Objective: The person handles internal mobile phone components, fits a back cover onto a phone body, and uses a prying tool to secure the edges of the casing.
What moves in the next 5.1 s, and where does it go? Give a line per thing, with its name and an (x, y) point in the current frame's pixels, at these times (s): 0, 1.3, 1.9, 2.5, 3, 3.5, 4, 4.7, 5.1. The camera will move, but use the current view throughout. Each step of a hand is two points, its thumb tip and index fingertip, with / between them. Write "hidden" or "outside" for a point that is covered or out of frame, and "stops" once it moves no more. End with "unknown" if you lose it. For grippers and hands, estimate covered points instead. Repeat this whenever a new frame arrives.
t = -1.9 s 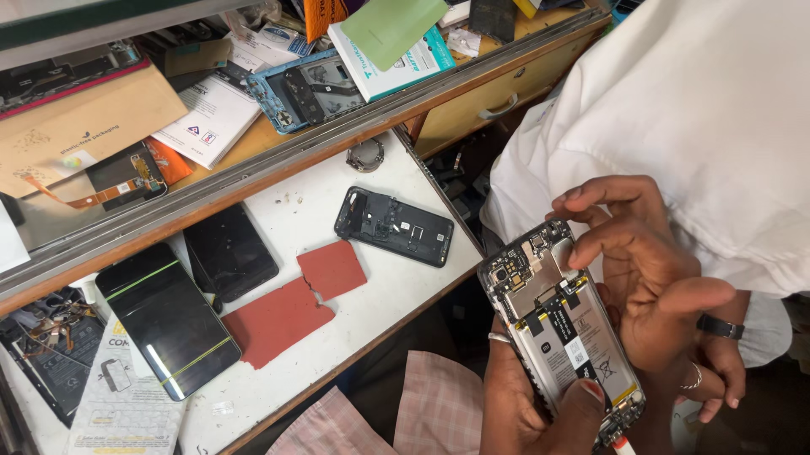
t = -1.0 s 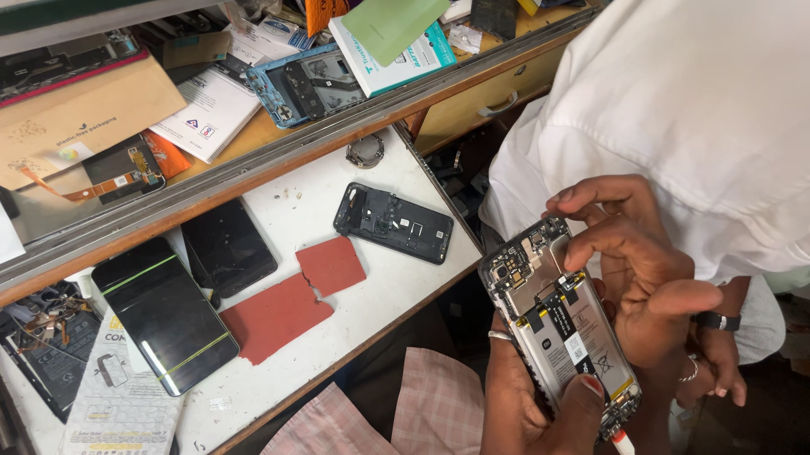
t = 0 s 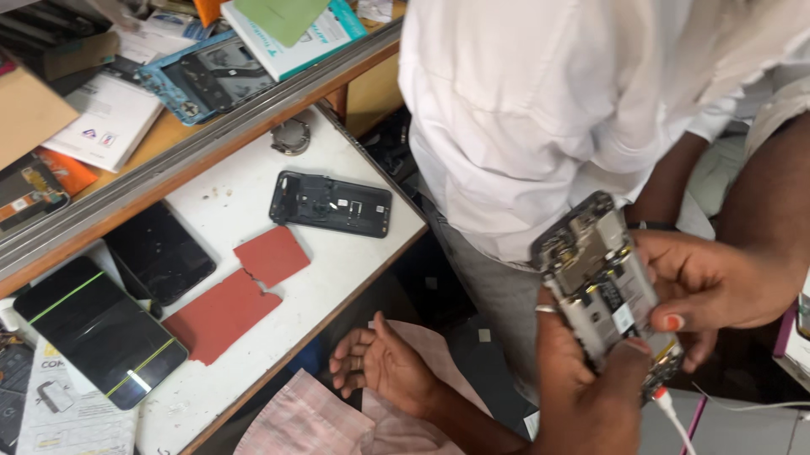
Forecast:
black phone back cover: (330, 205) (330, 205) (306, 203) (312, 217) (324, 216) (334, 212) (303, 208) stops
left hand: (601, 351)/(574, 273) (234, 321)/(223, 322) (315, 232)/(299, 235) (298, 232)/(289, 223) (299, 230)/(290, 213) (301, 231)/(291, 213) (302, 231)/(296, 215) (298, 231)/(292, 221) (299, 231)/(294, 224)
right hand: (366, 346)/(355, 341) (377, 302)/(380, 308) (331, 231)/(331, 186) (352, 207)/(353, 190) (389, 214)/(384, 204) (398, 213)/(390, 200) (329, 179)/(336, 155) (304, 157)/(329, 141) (310, 159)/(319, 137)

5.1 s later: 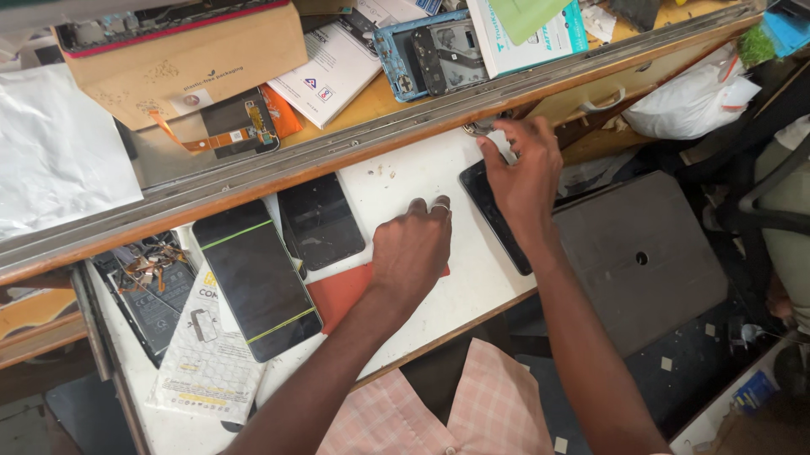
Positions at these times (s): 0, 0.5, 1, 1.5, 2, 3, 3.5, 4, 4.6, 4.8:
cluster of small metal screws: (497, 131) (487, 141) (498, 137) (502, 137) (508, 138) (516, 130) (515, 133) (507, 114) (512, 130) (507, 122)
left hand: (445, 217)/(438, 205) (445, 216)/(438, 211) (443, 215)/(434, 214) (441, 215)/(434, 214) (431, 222)/(434, 212) stops
right hand: (480, 144)/(499, 123) (469, 128)/(475, 121) (475, 126)/(476, 120) (474, 128)/(476, 122) (486, 129)/(487, 121) (493, 129)/(495, 112) (495, 126)/(493, 116) (506, 119)/(509, 116) (503, 119)/(504, 111) (511, 122)/(512, 110)

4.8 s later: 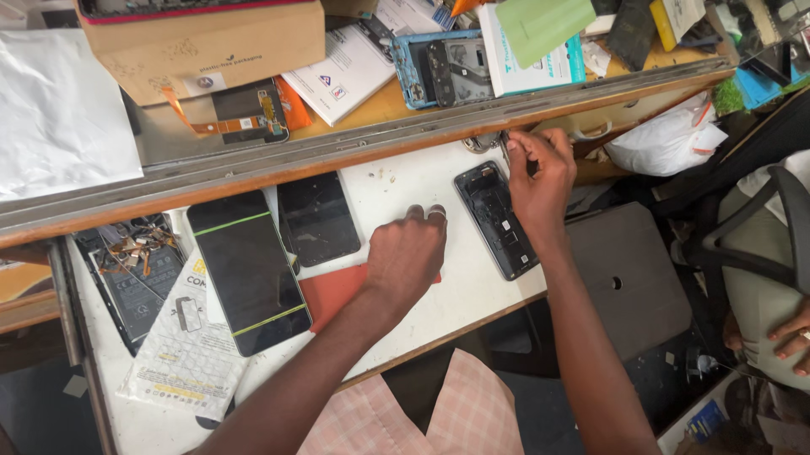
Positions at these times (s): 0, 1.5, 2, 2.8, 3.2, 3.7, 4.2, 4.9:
right hand: (510, 145)/(512, 134) (490, 158)/(496, 140) (490, 153)/(489, 139) (492, 153)/(494, 136) (490, 153)/(489, 139) (492, 149)/(490, 141) (496, 148)/(495, 143) (514, 148)/(512, 141)

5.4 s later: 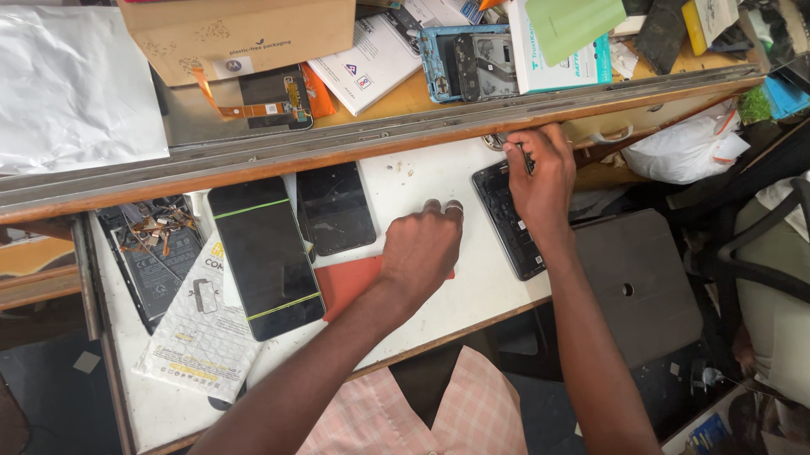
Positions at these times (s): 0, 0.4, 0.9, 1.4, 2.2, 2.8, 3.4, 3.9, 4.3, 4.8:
gold smartphone: hidden hidden (80, 443) (80, 443) (342, 227) (408, 260) (443, 249) (445, 257) (475, 255) (462, 283)
left hand: (439, 229)/(442, 225) (443, 236)/(443, 226) (440, 236)/(438, 229) (463, 241)/(464, 222) (369, 256)/(331, 194) (446, 281)/(397, 220) (419, 234)/(435, 211) (445, 251)/(428, 202) (457, 223)/(447, 191) (413, 200)/(432, 224)
right hand: (508, 146)/(511, 139) (521, 145)/(525, 136) (502, 150)/(504, 131) (500, 199)/(507, 197) (449, 308)/(449, 302) (445, 320)/(440, 287) (474, 284)/(446, 254) (460, 285)/(429, 254) (476, 290)/(437, 295) (471, 307)/(438, 329)

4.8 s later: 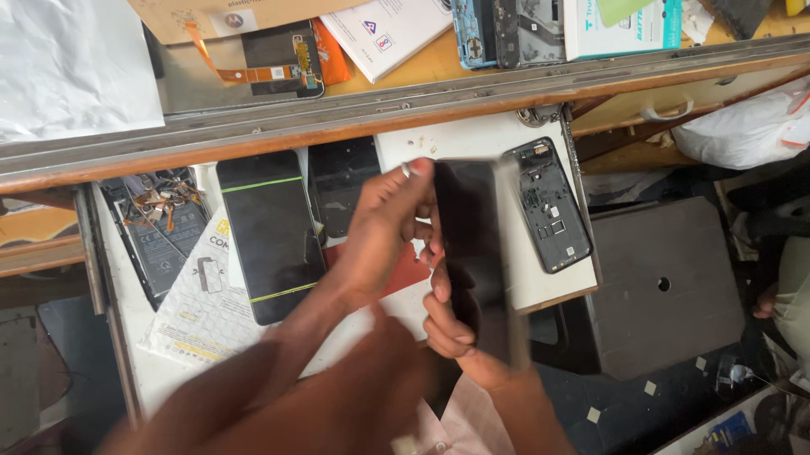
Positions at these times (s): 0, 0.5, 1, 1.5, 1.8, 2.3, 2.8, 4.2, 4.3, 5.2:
long red sheet piece: (399, 270) (399, 270) (399, 270) (392, 262) (391, 273) (402, 275) (391, 284) (373, 310) stops
small square red sheet piece: (467, 242) (467, 242) (467, 242) (451, 248) (456, 258) (465, 264) (460, 263) (453, 272) (462, 269) (462, 269)
gold smartphone: (478, 259) (372, 263) hidden hidden hidden hidden hidden hidden hidden hidden
phone with two green rubber bands: (271, 236) (271, 236) (271, 236) (271, 236) (271, 236) (271, 236) (271, 236) (262, 243) (259, 243) (412, 261)
white printed packet and card: (204, 297) (204, 297) (204, 297) (204, 297) (204, 297) (204, 297) (204, 297) (204, 297) (204, 297) (232, 260)
left hand: (430, 165)/(451, 192) (395, 152)/(445, 179) (404, 153)/(443, 178) (393, 278)/(380, 251) (384, 294)/(392, 278) (406, 304)/(399, 265) (419, 313)/(399, 281) (330, 301)/(297, 269) (325, 303)/(302, 270) (290, 292)/(237, 220)
right hand: (486, 285)/(449, 305) (398, 348)/(365, 342) outside/(329, 447) (451, 288)/(461, 221) (466, 292)/(462, 224) (469, 297)/(458, 232) (460, 299)/(453, 231) (478, 278)/(480, 252) (480, 266)/(488, 245) (450, 282)/(430, 262)

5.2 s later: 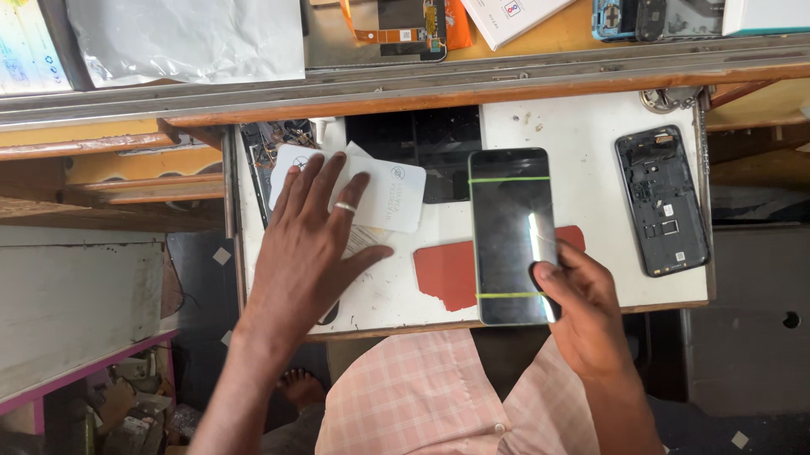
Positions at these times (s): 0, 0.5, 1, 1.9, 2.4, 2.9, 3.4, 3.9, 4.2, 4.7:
phone with two green rubber bands: (514, 236) (558, 252) (562, 245) (568, 263) (636, 252) (692, 246) (695, 244) (657, 254) (521, 222) (572, 234)
white printed packet and card: (351, 202) (361, 193) (313, 183) (512, 335) (563, 331) (602, 328) (603, 323) (583, 332) (463, 280) (478, 260)
small thin metal blade: hidden hidden hidden (388, 184) (389, 186) (392, 177) (450, 202) (506, 227) hidden hidden
left hand: (389, 245)/(357, 170) (363, 225)/(360, 193) (280, 199)/(271, 176) (443, 254)/(430, 250) (382, 190)/(373, 172) (411, 195)/(401, 178) (423, 193)/(420, 195) (397, 252)/(394, 251) (486, 296)/(465, 261) (476, 294)/(470, 267)
right hand: (546, 270)/(528, 246) (589, 289)/(574, 257) (593, 284)/(577, 251) (591, 293)/(571, 262) (655, 285)/(625, 259) (707, 283)/(680, 260) (712, 283)/(683, 276) (682, 284)/(654, 263) (559, 253)/(537, 217) (576, 246)/(559, 265)

